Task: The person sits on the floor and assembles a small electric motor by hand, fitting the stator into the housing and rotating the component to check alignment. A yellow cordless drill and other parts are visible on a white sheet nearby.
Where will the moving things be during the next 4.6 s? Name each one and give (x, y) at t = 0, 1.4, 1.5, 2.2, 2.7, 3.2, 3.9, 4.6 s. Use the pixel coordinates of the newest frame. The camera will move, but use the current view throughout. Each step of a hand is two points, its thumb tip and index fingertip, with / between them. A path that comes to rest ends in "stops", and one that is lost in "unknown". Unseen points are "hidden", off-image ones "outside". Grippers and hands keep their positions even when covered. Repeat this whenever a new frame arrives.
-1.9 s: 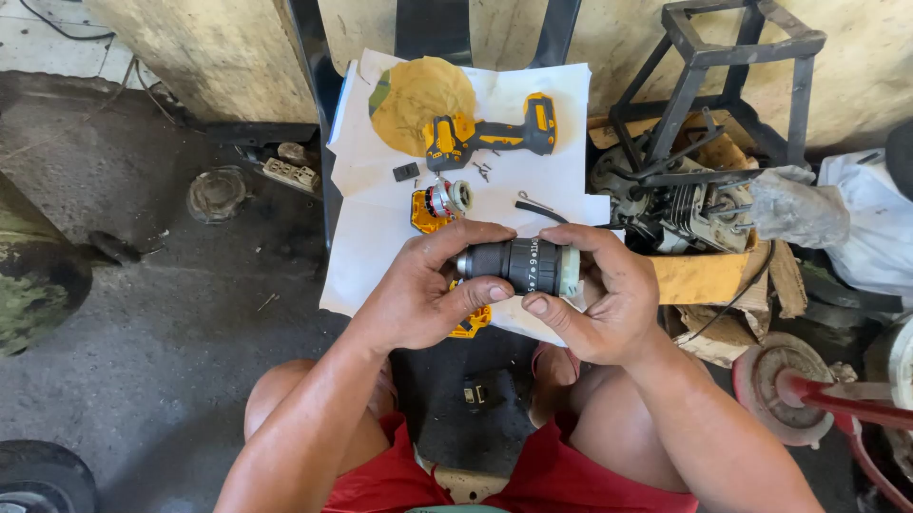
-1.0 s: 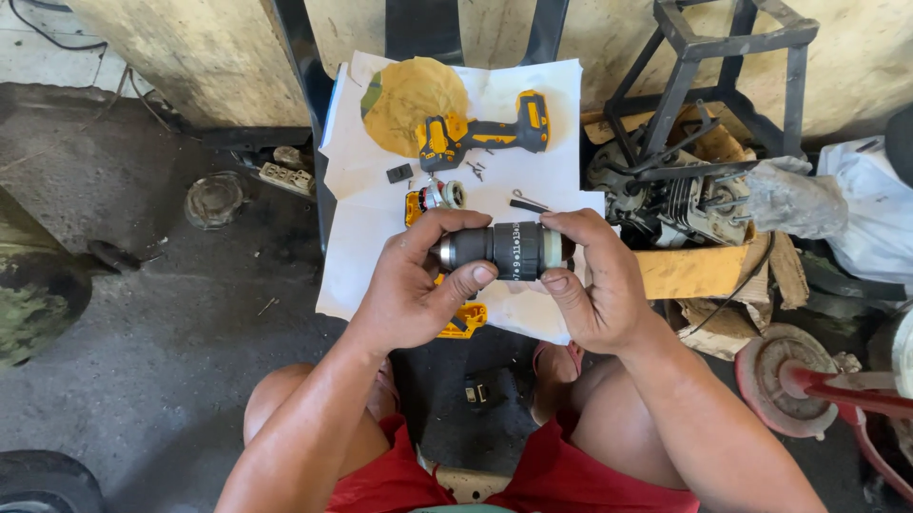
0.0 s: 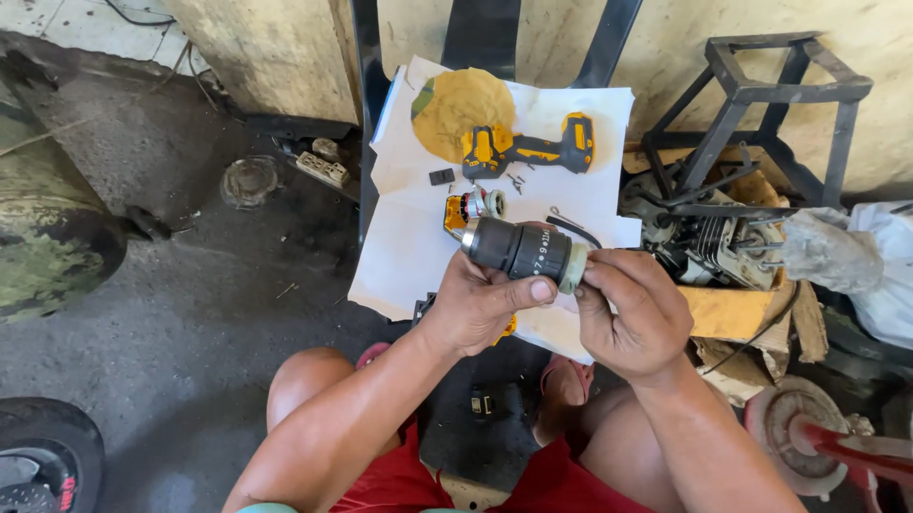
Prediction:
black drill chuck and gearbox assembly: (524, 252) (514, 245) (514, 244) (515, 243) (515, 244) (513, 246) (529, 252) (576, 252)
left hand: (559, 285)/(551, 247) (533, 267)/(532, 254) (531, 267)/(530, 252) (530, 267)/(532, 251) (524, 259)/(528, 257) (510, 256)/(517, 260) (499, 237)/(537, 262) (493, 218)/(562, 275)
right hand: (580, 273)/(582, 272) (589, 272)/(577, 264) (575, 285)/(568, 280) (584, 282)/(570, 270) (574, 269)/(574, 260) (591, 260)/(584, 261) (546, 285)/(570, 242) (545, 282)/(579, 228)

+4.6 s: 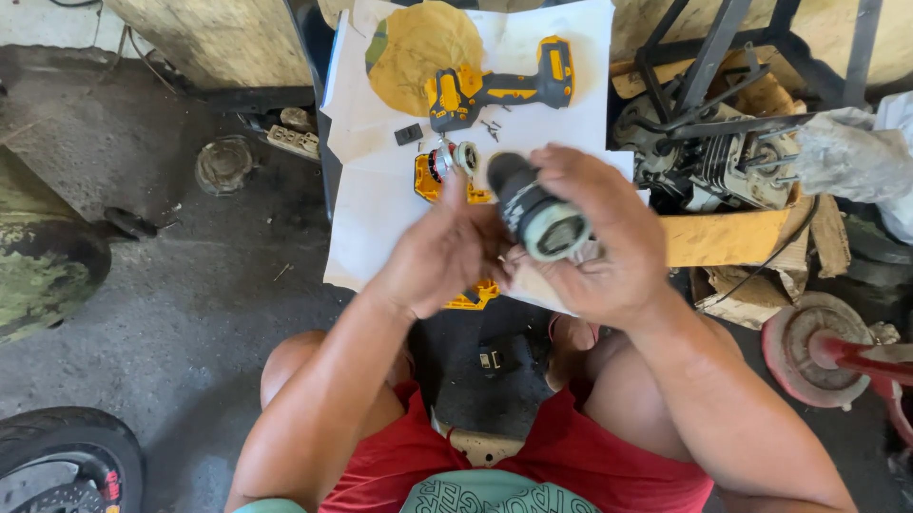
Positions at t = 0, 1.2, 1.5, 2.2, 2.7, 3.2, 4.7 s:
black drill chuck and gearbox assembly: (536, 207) (512, 193) (503, 200) (495, 191) stops
red and silver wired motor with pale gear housing: (454, 158) (454, 158) (454, 158) (450, 160) (428, 155) stops
silver metal ring: (452, 157) (452, 157) (452, 157) (452, 157) (488, 128) (458, 127) (465, 127)
left hand: (445, 177)/(537, 229) (426, 188)/(419, 148) (441, 190)/(432, 136) (444, 187)/(442, 148) (427, 182)/(412, 138) (432, 183)/(423, 132) (439, 177)/(426, 123)
right hand: (508, 245)/(538, 178) (534, 205)/(497, 188) (530, 224)/(486, 186) (448, 184)/(435, 125) (481, 157)/(480, 98) (456, 190)/(449, 132) (508, 104)/(482, 119)

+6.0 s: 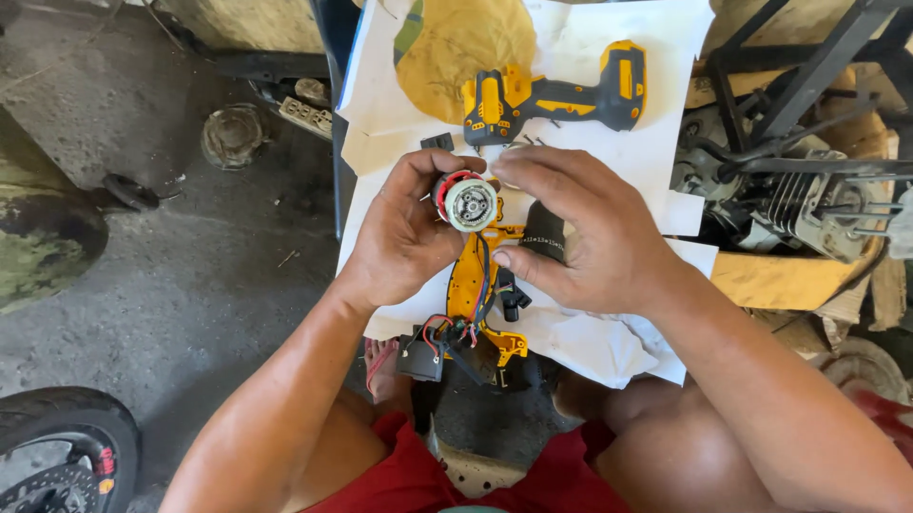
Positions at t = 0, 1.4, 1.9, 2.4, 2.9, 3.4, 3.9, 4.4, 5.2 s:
red and silver wired motor with pale gear housing: (465, 201) (464, 203) (461, 201) (461, 201) (462, 207) (469, 212) (475, 213) stops
left hand: (468, 235)/(459, 172) (464, 236)/(457, 171) (463, 234)/(454, 171) (462, 234)/(456, 171) (462, 239)/(460, 175) (467, 247)/(466, 183) (474, 244)/(474, 182) stops
right hand: (500, 248)/(500, 166) (489, 239)/(484, 178) (494, 246)/(491, 190) (509, 231)/(507, 196) (489, 233)/(483, 224) (494, 251)/(493, 218) (499, 231)/(495, 220) (500, 243)/(494, 216) (494, 242)/(492, 215)

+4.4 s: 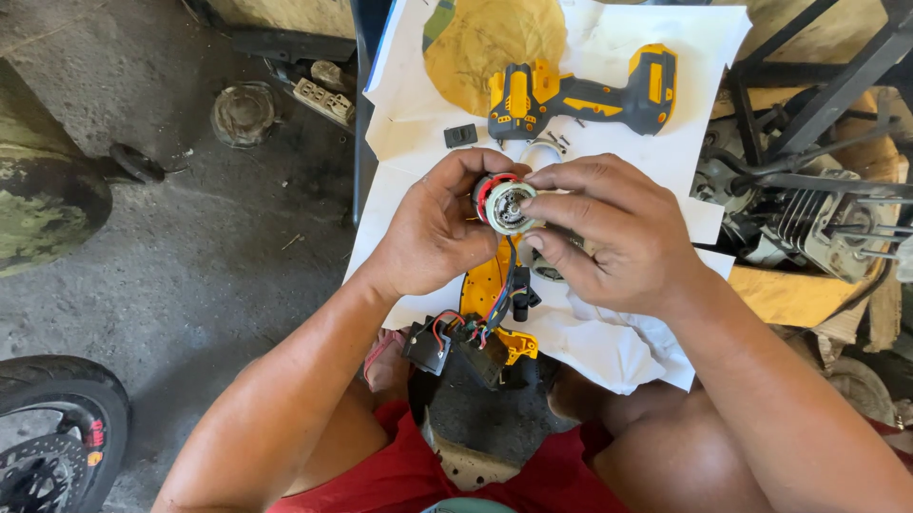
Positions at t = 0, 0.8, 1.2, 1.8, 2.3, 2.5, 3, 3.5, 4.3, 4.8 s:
right hand: (531, 234)/(527, 206) (524, 233)/(523, 205) (521, 233)/(524, 207) (524, 231)/(527, 182) (516, 241)/(532, 181) (523, 236)/(540, 182) (531, 232)/(543, 192) (523, 245)/(531, 223) (541, 219)/(536, 203) (528, 233)/(545, 175)

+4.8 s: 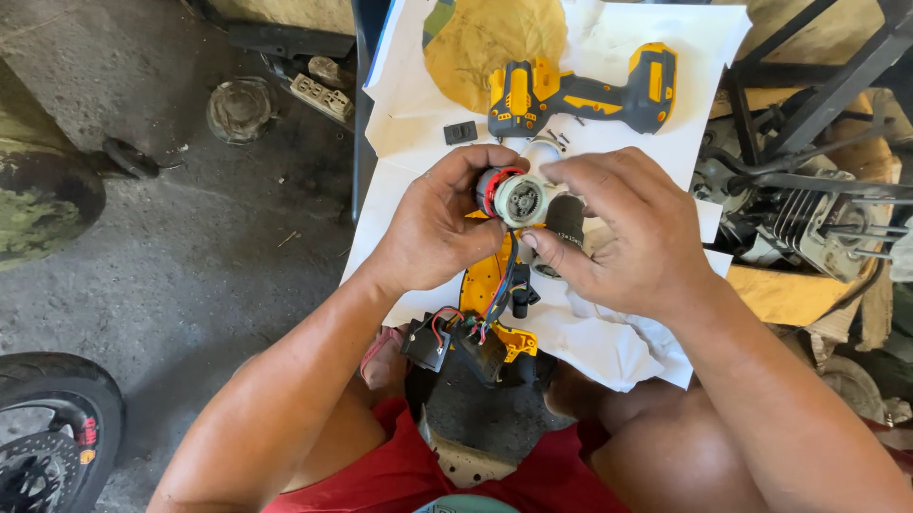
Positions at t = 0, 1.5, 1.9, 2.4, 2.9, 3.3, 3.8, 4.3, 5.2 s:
red and silver wired motor with pale gear housing: (512, 197) (527, 181) (521, 179) (523, 186) (521, 185) (522, 176) (525, 175) (529, 174) (507, 184)
left hand: (507, 225)/(514, 166) (523, 215)/(478, 171) (521, 221)/(476, 176) (525, 224)/(481, 184) (525, 228)/(484, 185) (520, 212)/(481, 168) (479, 165)/(487, 169) (483, 166)/(491, 155) (467, 157)/(486, 164)
right hand: (528, 229)/(547, 171) (566, 214)/(551, 151) (574, 182)/(545, 177) (571, 186)/(537, 160) (569, 207)/(545, 155) (574, 195)/(556, 155) (552, 205)/(561, 154) (550, 211)/(569, 155) (526, 221)/(549, 161)

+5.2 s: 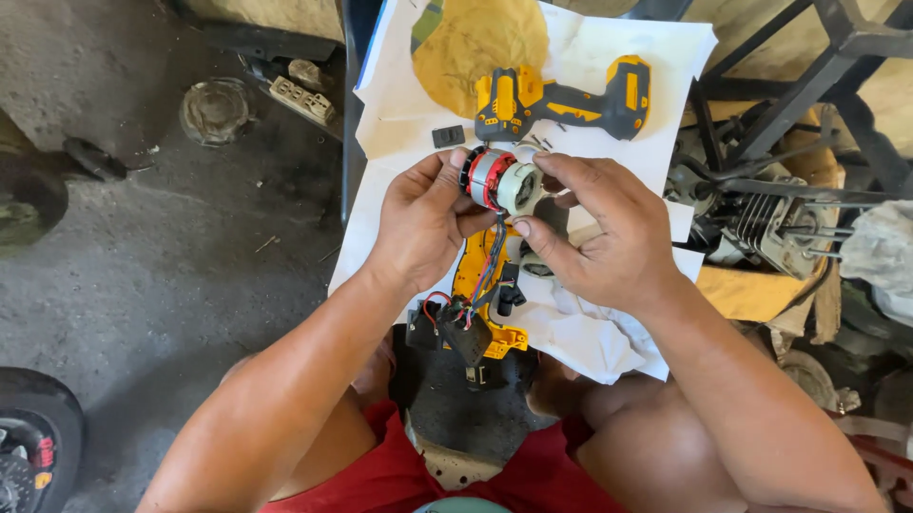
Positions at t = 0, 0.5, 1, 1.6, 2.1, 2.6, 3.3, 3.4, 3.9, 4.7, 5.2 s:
red and silver wired motor with pale gear housing: (499, 182) (505, 187) (531, 177) (525, 173) (538, 188) (535, 194) (530, 200) (534, 201) (539, 205) (539, 195) (531, 179)
left hand: (459, 157)/(477, 164) (463, 153)/(465, 183) (508, 206)/(505, 141) (511, 204)/(499, 141) (513, 201)/(512, 150) (519, 215)/(503, 157) (508, 230)/(506, 165) (512, 230)/(508, 166) (518, 230)/(515, 172) (517, 221)/(510, 166) (515, 206)/(508, 152)
right hand: (520, 217)/(542, 160) (502, 233)/(538, 142) (531, 212)/(549, 153) (537, 208)/(553, 149) (508, 223)/(536, 151) (516, 234)/(529, 158) (524, 237)/(535, 168) (524, 235)/(539, 164) (522, 235)/(537, 167) (526, 232)/(533, 170) (534, 195)/(528, 153)

